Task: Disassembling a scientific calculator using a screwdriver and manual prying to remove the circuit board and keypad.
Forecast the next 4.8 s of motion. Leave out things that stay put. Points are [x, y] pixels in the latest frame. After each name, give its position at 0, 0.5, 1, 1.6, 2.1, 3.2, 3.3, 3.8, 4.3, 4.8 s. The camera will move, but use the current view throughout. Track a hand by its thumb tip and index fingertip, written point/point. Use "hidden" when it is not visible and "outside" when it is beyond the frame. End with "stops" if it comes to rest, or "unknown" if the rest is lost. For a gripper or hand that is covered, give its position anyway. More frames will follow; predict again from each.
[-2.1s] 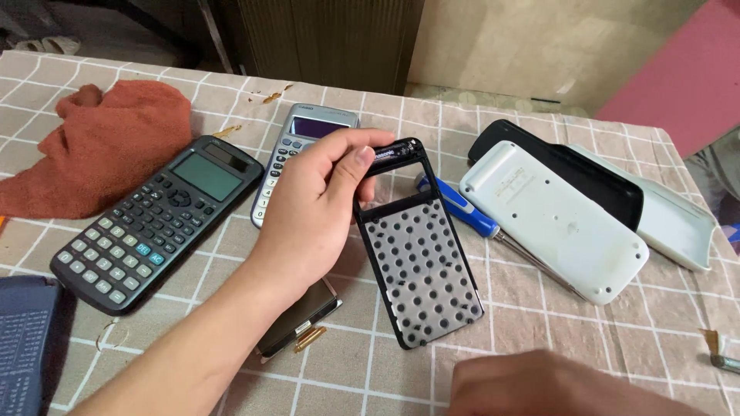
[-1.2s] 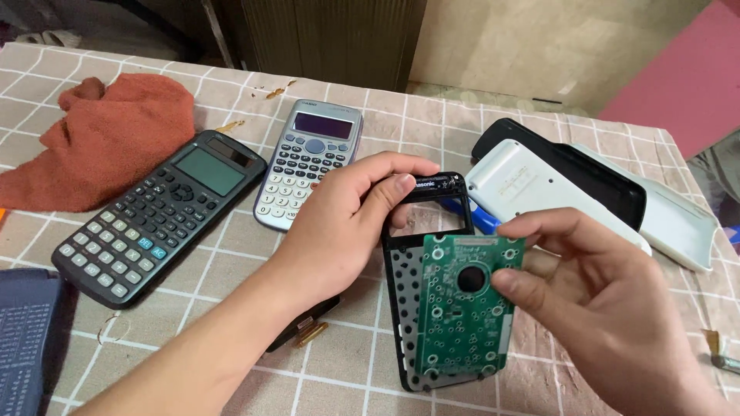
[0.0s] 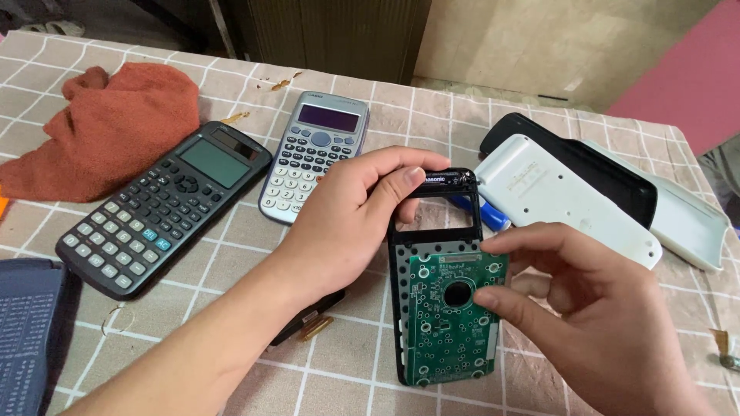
black calculator front housing: [439, 275] [445, 281] [443, 277] [443, 274] [443, 262] [478, 243] [469, 249] [463, 256] [463, 262] [473, 260]
green circuit board: [453, 318] [448, 318] [448, 315] [444, 309] [447, 295] [500, 267] [494, 272] [491, 279] [494, 279] [501, 278]
LCD display with ribbon cable: [310, 318] [310, 318] [310, 318] [310, 318] [310, 318] [310, 318] [310, 318] [316, 301] [344, 295] [370, 260]
left hand: [419, 170]/[450, 167] [423, 173]/[453, 170] [419, 171]/[450, 166] [415, 166]/[445, 161] [408, 160]/[435, 150] [418, 177]/[430, 165] [400, 174]/[399, 179] [331, 283]/[342, 255] [377, 284]/[361, 232] [366, 285]/[369, 253]
right hand: [477, 297]/[486, 253] [470, 293]/[467, 247] [469, 293]/[463, 255] [440, 330]/[444, 252] [450, 315]/[465, 233] [468, 304]/[503, 202] [468, 312]/[499, 204] [468, 319]/[491, 212] [482, 327]/[487, 214] [484, 330]/[497, 212]

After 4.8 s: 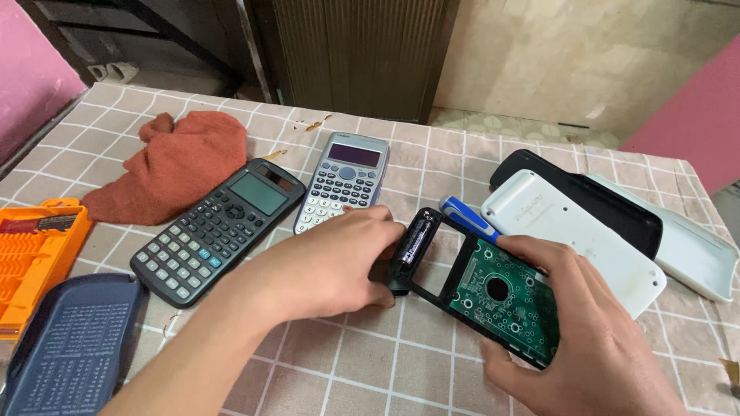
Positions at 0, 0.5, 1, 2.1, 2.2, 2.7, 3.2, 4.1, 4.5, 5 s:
black calculator front housing: [480, 284] [464, 297] [477, 280] [488, 279] [489, 279] [490, 278] [492, 275] [478, 284] [471, 290] [471, 294]
green circuit board: [505, 302] [495, 311] [505, 298] [513, 294] [514, 294] [516, 293] [517, 290] [504, 297] [496, 303] [495, 306]
LCD display with ribbon cable: [387, 281] [383, 172] [454, 243] [472, 241] [473, 241] [477, 241] [473, 242] [443, 268] [436, 272] [434, 278]
left hand: [383, 305]/[387, 275] [396, 186]/[392, 173] [445, 258]/[454, 263] [457, 269]/[468, 270] [461, 272]/[470, 271] [461, 265]/[471, 266] [443, 262]/[456, 271] [430, 300]/[469, 250] [420, 326]/[475, 233] [419, 328]/[473, 247]
right hand: [491, 350]/[501, 241] [486, 362]/[488, 249] [492, 346]/[503, 242] [499, 338]/[514, 237] [498, 339]/[514, 236] [497, 337]/[518, 237] [498, 334]/[522, 238] [491, 340]/[502, 242] [487, 346]/[487, 255] [485, 343]/[458, 287]

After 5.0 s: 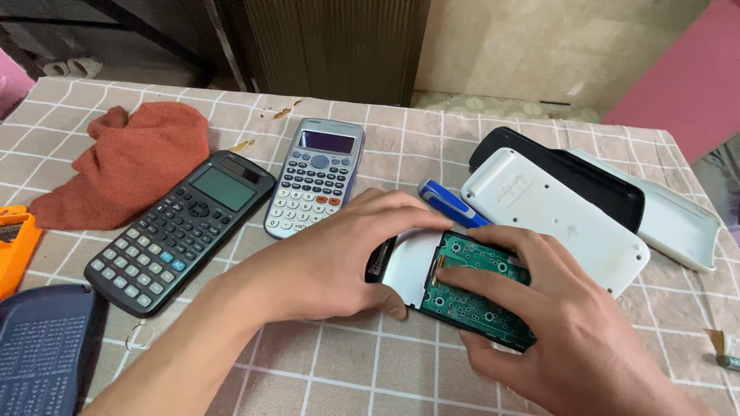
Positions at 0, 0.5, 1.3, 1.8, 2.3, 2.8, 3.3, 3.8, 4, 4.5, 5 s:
black calculator front housing: [453, 281] [451, 280] [451, 280] [450, 279] [449, 281] [450, 281] [445, 288] [435, 297] [433, 300] [433, 297] [442, 287]
green circuit board: [479, 291] [477, 291] [477, 291] [477, 291] [476, 291] [477, 292] [472, 298] [464, 306] [463, 309] [463, 308] [471, 297]
LCD display with ribbon cable: [412, 267] [411, 267] [410, 266] [408, 268] [406, 270] [408, 269] [402, 276] [392, 283] [389, 286] [390, 284] [399, 272]
left hand: [401, 319]/[454, 231] [404, 317]/[453, 229] [397, 309]/[446, 234] [398, 312]/[437, 239] [399, 320]/[437, 249] [405, 325]/[439, 254] [419, 276]/[432, 253] [415, 252]/[419, 242] [414, 256]/[419, 244] [420, 273]/[425, 250] [407, 336]/[459, 231]
right hand: [470, 330]/[440, 274] [470, 335]/[439, 275] [476, 333]/[443, 265] [470, 331]/[457, 243] [472, 336]/[459, 241] [470, 337]/[456, 236] [467, 343]/[455, 247] [459, 354]/[445, 263] [453, 355]/[440, 266] [446, 357]/[440, 299] [456, 344]/[447, 272]

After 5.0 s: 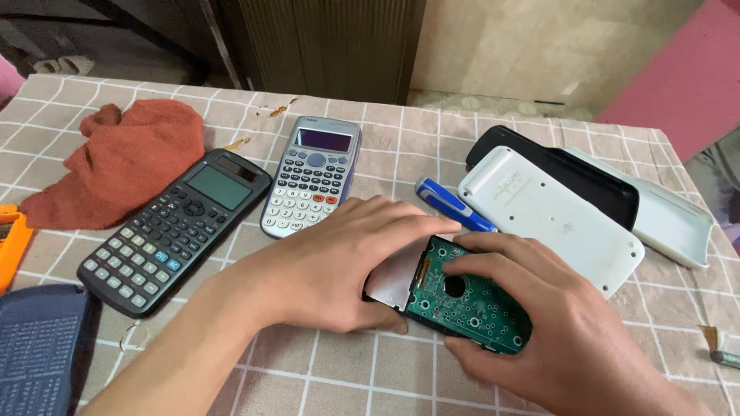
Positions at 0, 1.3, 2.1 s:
black calculator front housing: [439, 285] [446, 308] [440, 313]
green circuit board: [468, 296] [478, 322] [472, 328]
LCD display with ribbon cable: [397, 270] [404, 284] [399, 289]
white calculator back cover: [550, 222] [551, 196] [530, 204]
left hand: [405, 335]/[457, 230] [407, 349]/[455, 245] [399, 352]/[452, 254]
right hand: [454, 342]/[445, 271] [538, 239]/[551, 177] [526, 254]/[534, 185]

